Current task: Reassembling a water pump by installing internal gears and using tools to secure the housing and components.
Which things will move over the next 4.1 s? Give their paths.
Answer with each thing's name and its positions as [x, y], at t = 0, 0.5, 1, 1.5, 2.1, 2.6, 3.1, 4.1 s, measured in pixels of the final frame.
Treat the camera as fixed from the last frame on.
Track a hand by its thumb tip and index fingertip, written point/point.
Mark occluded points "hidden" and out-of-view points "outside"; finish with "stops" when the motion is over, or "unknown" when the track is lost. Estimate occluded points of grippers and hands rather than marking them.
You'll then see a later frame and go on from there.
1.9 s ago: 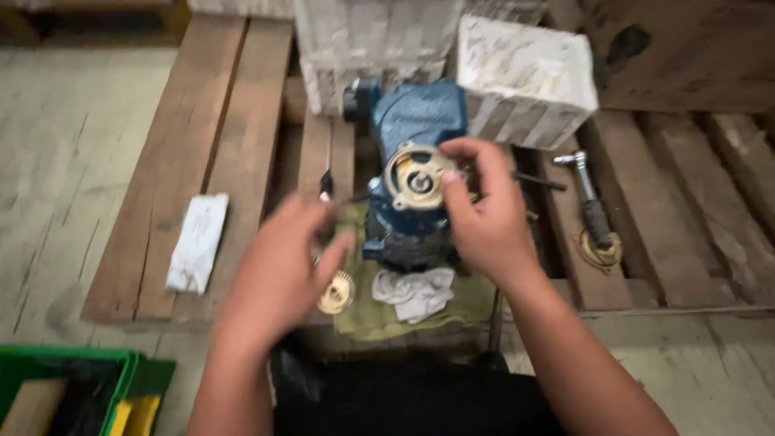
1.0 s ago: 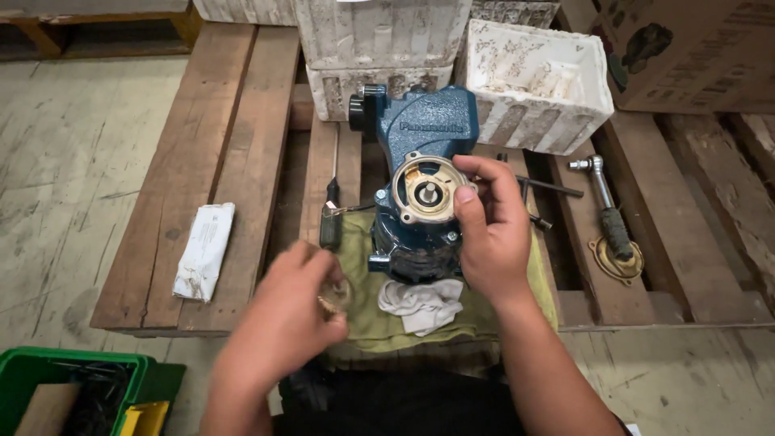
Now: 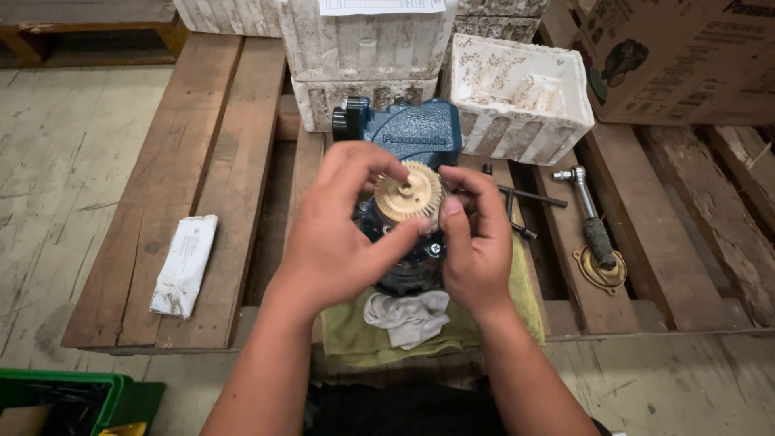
blue water pump: [409, 176] [411, 174] [408, 185] [403, 180] [404, 178] [403, 183] [403, 184] [397, 186]
brass impeller gear: [407, 191] [409, 184] [402, 172] [414, 194] [406, 192] [466, 149] [439, 178] [393, 203]
left hand: [420, 217]/[406, 179] [421, 209]/[415, 164] [428, 196]/[404, 162] [444, 222]/[408, 181] [414, 234]/[374, 154] [414, 240]/[394, 195] [398, 235]/[376, 171] outside
right hand: [453, 200]/[445, 174] [456, 202]/[455, 170] [455, 202]/[457, 170] [467, 206]/[461, 177] [401, 214]/[398, 175] [489, 153]/[477, 134] [459, 173]/[442, 163] [402, 207]/[390, 197]

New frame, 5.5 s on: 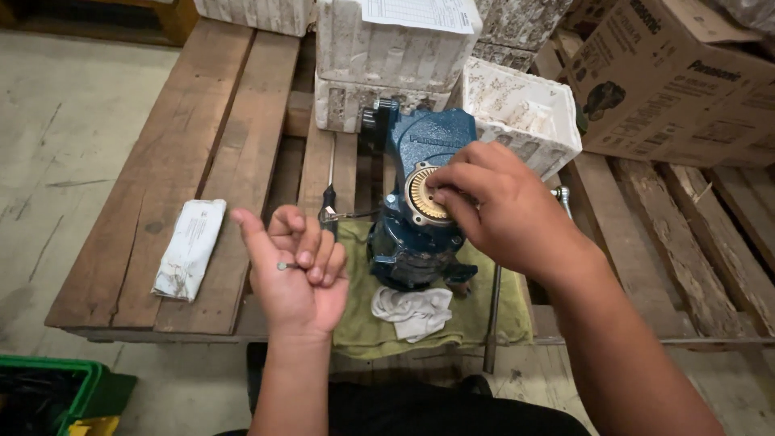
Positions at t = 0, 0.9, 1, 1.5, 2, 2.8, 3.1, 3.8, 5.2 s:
small metal pin: [288, 266] [346, 286] [365, 286] [468, 284] [452, 157] [452, 160] [454, 163] hidden [458, 164]
ratchet wrench: [566, 206] [566, 206] [566, 206] [566, 206] [575, 231] [660, 214] [659, 221] [548, 209] [578, 190]
left hand: [237, 212]/[299, 228] [261, 224]/[326, 235] [292, 242]/[356, 254] [475, 302]/[467, 274] [453, 165]/[448, 162] [450, 168]/[453, 163] [453, 173]/[457, 164] [460, 175]/[462, 169] [456, 179]/[457, 167]
right hand: [435, 198]/[431, 187] [480, 185]/[461, 171] [494, 245]/[481, 233] [482, 284]/[476, 270] [564, 247]/[582, 237] [678, 234]/[663, 229] [670, 236]/[657, 235] [563, 232]/[549, 188] [591, 210]/[578, 165]

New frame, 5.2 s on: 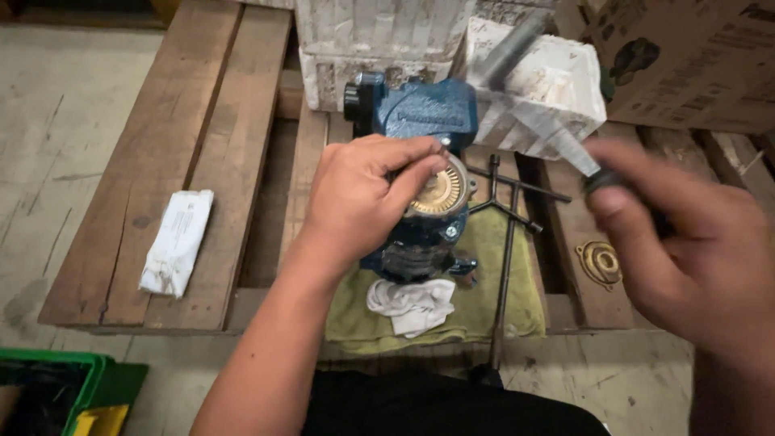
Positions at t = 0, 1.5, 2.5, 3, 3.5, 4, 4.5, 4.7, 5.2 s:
small metal pin: [443, 144] [443, 146] [429, 148] [422, 148] [428, 151] [433, 154] [433, 155] [433, 155] [440, 155]
ratchet wrench: [587, 170] [568, 171] [558, 184] [603, 189] [585, 197] [573, 196] [549, 202] [594, 186] [595, 197]
left hand: [440, 162]/[443, 147] [442, 164]/[439, 148] [437, 165]/[443, 152] [421, 165]/[425, 152] [427, 168]/[430, 153] [431, 172]/[432, 154] [426, 171]/[436, 165] [433, 165]/[437, 155] [439, 172]/[440, 156]
right hand: [603, 195]/[588, 139] [579, 199]/[558, 144] [569, 214]/[543, 153] [616, 211]/[595, 160] [593, 217]/[577, 163] [581, 219]/[561, 160] [557, 223]/[535, 169] [602, 209]/[582, 154] [604, 217]/[590, 165]

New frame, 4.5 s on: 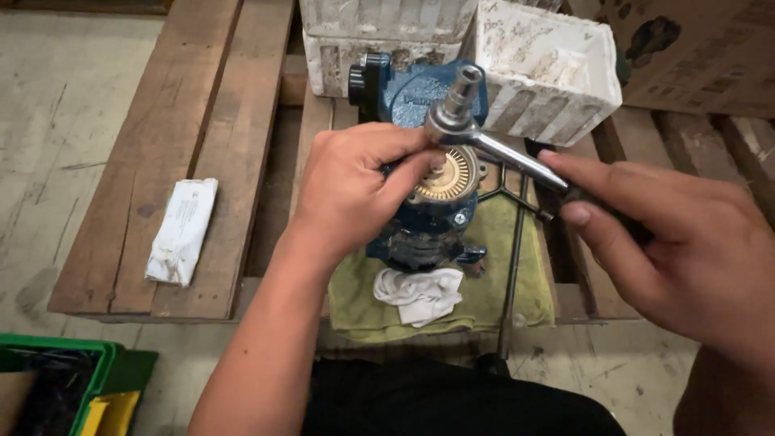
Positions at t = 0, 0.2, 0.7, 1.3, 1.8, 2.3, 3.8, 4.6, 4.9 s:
blue water pump: [434, 162] [434, 162] [434, 162] [434, 162] [434, 162] [434, 162] [434, 162] [431, 170] [431, 180]
brass impeller gear: [443, 172] [443, 172] [443, 172] [443, 172] [443, 172] [443, 172] [443, 172] [414, 220] [430, 271]
small metal pin: [443, 138] [443, 139] [450, 139] [457, 138] [457, 135] [314, 169] [319, 183] [334, 189] [350, 228]
ratchet wrench: [564, 188] [612, 171] [613, 182] [593, 193] [663, 189] [617, 224] hidden [620, 228] [620, 228]
left hand: [436, 155]/[447, 149] [443, 149]/[448, 139] [450, 156]/[450, 140] [451, 157]/[456, 148] [452, 154]/[457, 146] [318, 186]/[332, 204] [371, 206]/[351, 194] [383, 205]/[358, 216] [408, 239]/[364, 248]
right hand: [573, 209]/[551, 153] [622, 195]/[601, 136] [624, 203]/[610, 148] [604, 218]/[582, 152] [674, 210]/[662, 163] [619, 234]/[621, 221] [451, 96]/[454, 106] [491, 95]/[487, 100] [506, 83]/[485, 82]

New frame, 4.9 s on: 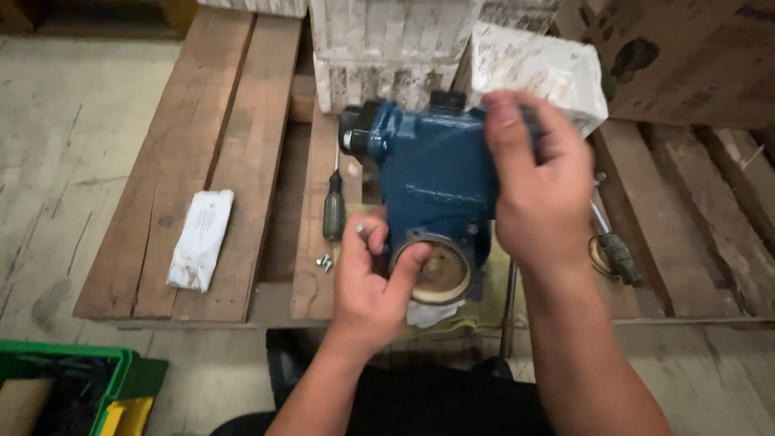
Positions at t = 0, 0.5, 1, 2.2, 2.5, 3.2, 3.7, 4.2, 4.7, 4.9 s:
blue water pump: [436, 188] [432, 193] [442, 200] [446, 203] [446, 203] [446, 203] [437, 199] stops
small metal pin: [363, 233] hidden hidden hidden hidden [533, 247] [493, 252] hidden hidden hidden
left hand: [415, 241]/[376, 250] [442, 254]/[419, 255] [450, 259]/[436, 253] [377, 267]/[379, 241] [337, 328]/[331, 326] [475, 317]/[474, 313] [456, 249]/[439, 202] [450, 245]/[434, 198] [290, 219]/[288, 172] [349, 237]/[315, 214]
right hand: [499, 104]/[481, 102] [534, 146]/[468, 147] [546, 171]/[482, 157] [445, 265]/[448, 277] [471, 273]/[477, 292] [546, 243]/[542, 247] [507, 236]/[500, 235] [496, 244]/[504, 245] [501, 237]/[513, 246] [505, 232]/[515, 232]

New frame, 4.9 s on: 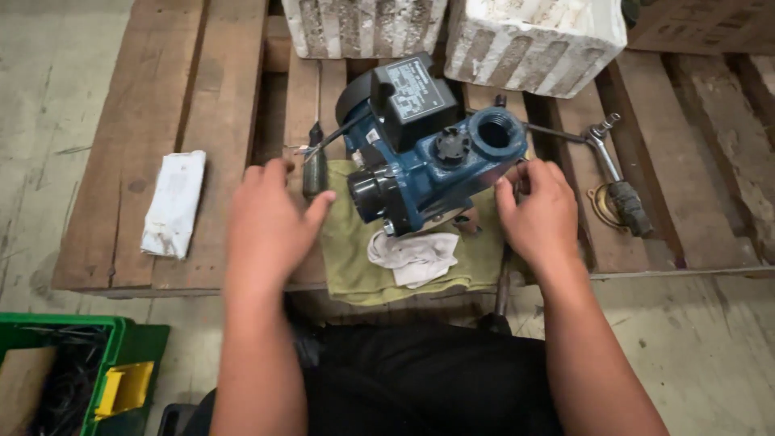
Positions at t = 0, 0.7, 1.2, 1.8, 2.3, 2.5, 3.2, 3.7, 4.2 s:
blue water pump: [427, 150] [427, 150] [420, 144] [468, 96] [469, 101] [474, 99] stops
brass impeller gear: hidden hidden hidden [494, 159] [491, 160] [479, 163] [480, 162] [488, 161] [491, 159]
dark-handled screwdriver: [316, 137] [283, 239] [669, 197] [593, 218] [592, 237] [512, 175] [501, 175] [628, 270] [523, 194]
left hand: [329, 197]/[292, 173] [278, 288]/[282, 193] [439, 213]/[433, 151] [512, 75]/[488, 7] [516, 83]/[486, 26] [513, 87]/[483, 34] [513, 86]/[480, 37] [512, 89]/[475, 39] [518, 86]/[481, 34]
right hand: [503, 186]/[515, 185] [600, 281]/[537, 214] [722, 187]/[649, 173] [575, 198]/[585, 196] [569, 214]/[584, 215] [482, 175]/[492, 170] [478, 169]/[476, 172] [655, 261]/[620, 220] [503, 181]/[507, 157]

